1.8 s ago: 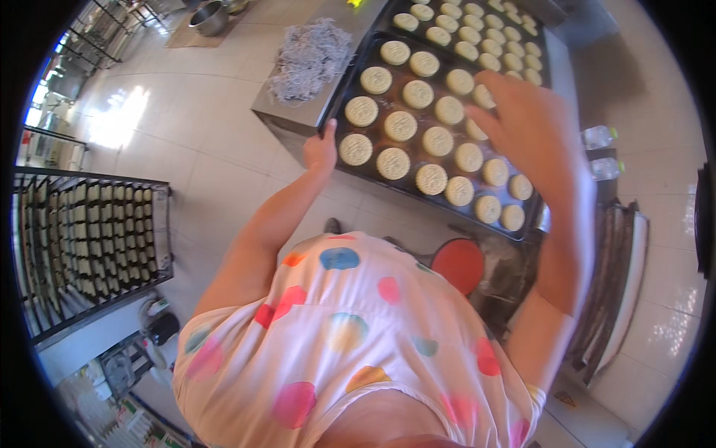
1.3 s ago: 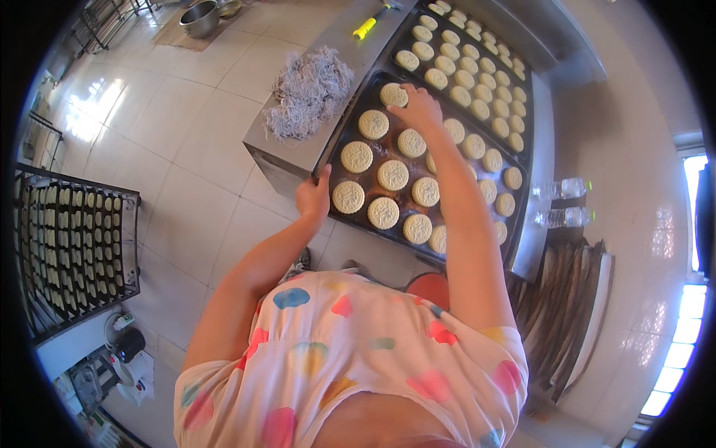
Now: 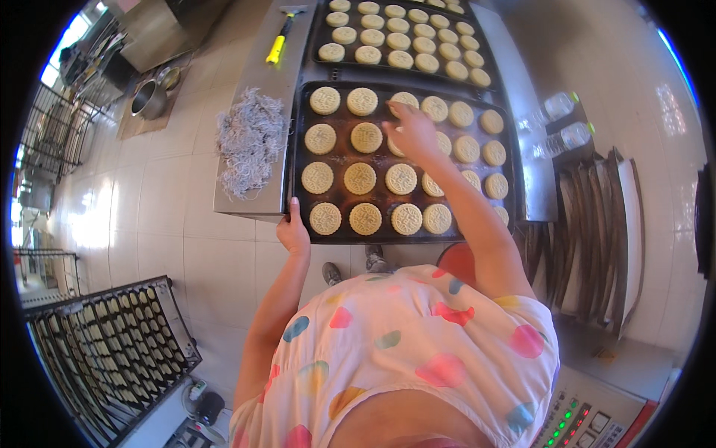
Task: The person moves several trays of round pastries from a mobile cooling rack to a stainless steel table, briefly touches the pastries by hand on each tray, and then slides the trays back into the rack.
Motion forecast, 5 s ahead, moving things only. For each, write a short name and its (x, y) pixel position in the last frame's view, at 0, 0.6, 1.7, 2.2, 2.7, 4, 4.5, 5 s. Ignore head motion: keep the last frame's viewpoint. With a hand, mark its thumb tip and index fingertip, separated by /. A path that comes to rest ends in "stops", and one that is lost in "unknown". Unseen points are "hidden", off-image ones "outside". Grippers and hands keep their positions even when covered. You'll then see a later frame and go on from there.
black baking tray of round pastries: (403, 160) (415, 162) (424, 129) (102, 429) stops
black baking tray of round pastries: hidden hidden hidden hidden (58, 361) (58, 361) hidden (92, 342)
left hand: (294, 199)/(300, 223) (289, 213)/(304, 218) (316, 191)/(320, 190) (340, 226)/(342, 221) (284, 302)/(289, 296) unknown
right hand: (388, 124)/(393, 104) (506, 233)/(508, 232) (495, 203)/(493, 201) (427, 221)/(416, 218) (335, 252)/(325, 247) unknown

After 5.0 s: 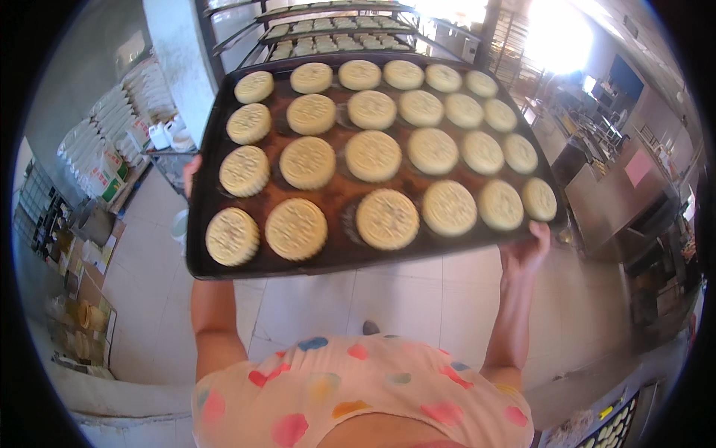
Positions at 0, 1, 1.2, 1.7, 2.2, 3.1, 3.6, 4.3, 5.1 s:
black baking tray of round pastries: (375, 157) (426, 402) (420, 403) (415, 410) (434, 378) (443, 381) (446, 382) (455, 380) (452, 383)
left hand: (192, 157)/(221, 138) (345, 279)/(371, 304) (361, 271)/(381, 302) (376, 275)/(387, 313) (352, 261)/(359, 278) (351, 265)/(360, 284) (359, 264)/(361, 283) (371, 262)/(374, 281) (374, 266)/(373, 288)
right hand: (533, 223)/(531, 199) outside outside outside outside outside outside outside outside

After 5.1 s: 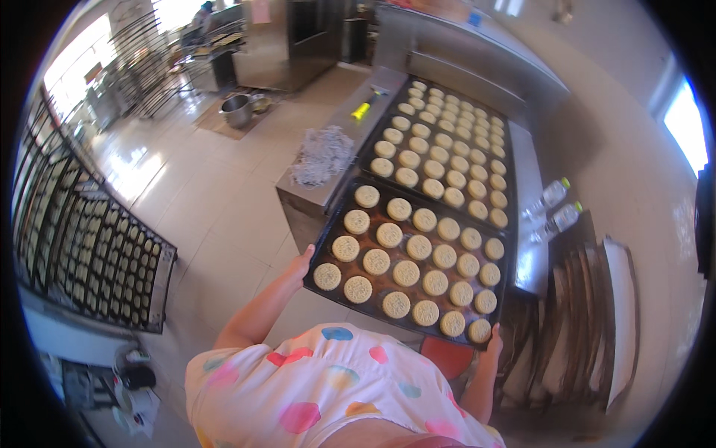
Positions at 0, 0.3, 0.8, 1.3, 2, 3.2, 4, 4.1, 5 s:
black baking tray of round pastries: (416, 262) (417, 263) (415, 265) (414, 265) (418, 257) (417, 258) (421, 255) (420, 252) (422, 248)

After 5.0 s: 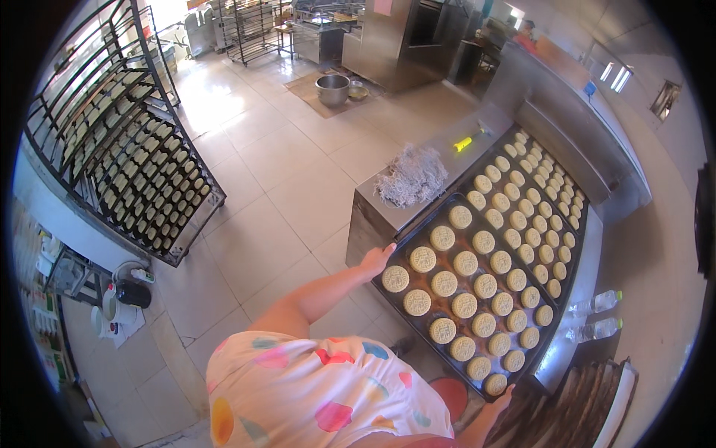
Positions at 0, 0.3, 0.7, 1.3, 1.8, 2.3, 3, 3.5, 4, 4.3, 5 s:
right hand: (515, 383)/(506, 380) (515, 382)/(506, 380) (511, 383)/(503, 381) (516, 379)/(507, 378) (520, 373)/(512, 373) (519, 373)/(510, 374) (519, 374)/(511, 375) (541, 275)/(549, 269) (519, 249)/(529, 236) (518, 249)/(525, 236) (548, 318)/(549, 316)

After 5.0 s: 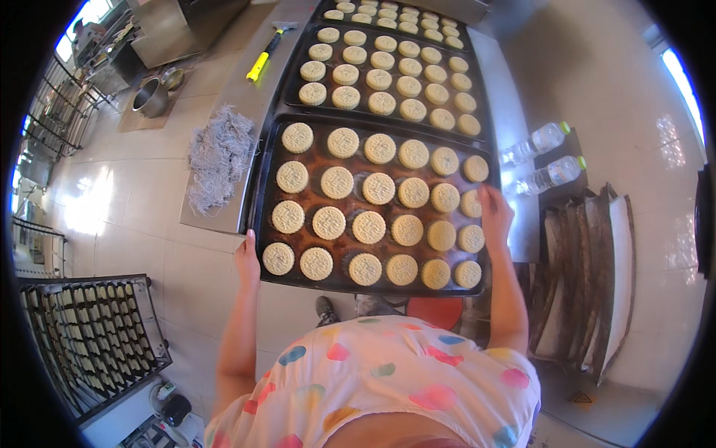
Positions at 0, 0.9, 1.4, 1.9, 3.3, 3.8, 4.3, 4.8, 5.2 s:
black baking tray of round pastries: (379, 208) (380, 196) (379, 192) stops
left hand: (249, 232)/(256, 240) (249, 223)/(255, 236) (251, 219)/(253, 238) stops
right hand: (484, 193)/(485, 188) (486, 265)/(473, 268) (487, 260)/(479, 262) stops

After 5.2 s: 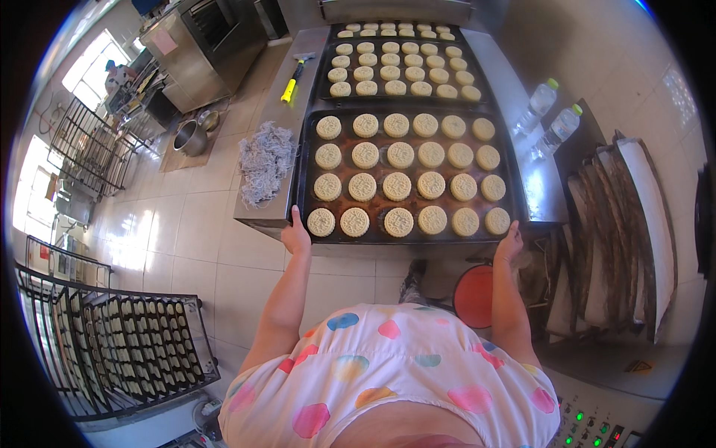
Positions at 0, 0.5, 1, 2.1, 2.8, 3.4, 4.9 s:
black baking tray of round pastries: (405, 171) (405, 171) (406, 170) (407, 145) (406, 139) (406, 139) hidden
left hand: (296, 207)/(298, 230) (296, 206)/(299, 229) (304, 225)/(322, 224) (329, 200)/(331, 198) (347, 255)/(348, 253) (309, 298)/(312, 297) (130, 401)/(131, 398)
right hand: (516, 220)/(509, 225) (516, 220)/(508, 225) (489, 238)/(483, 239) (486, 203)/(484, 202) (433, 245)/(427, 243) (376, 259)/(374, 259) (115, 309)/(116, 308)

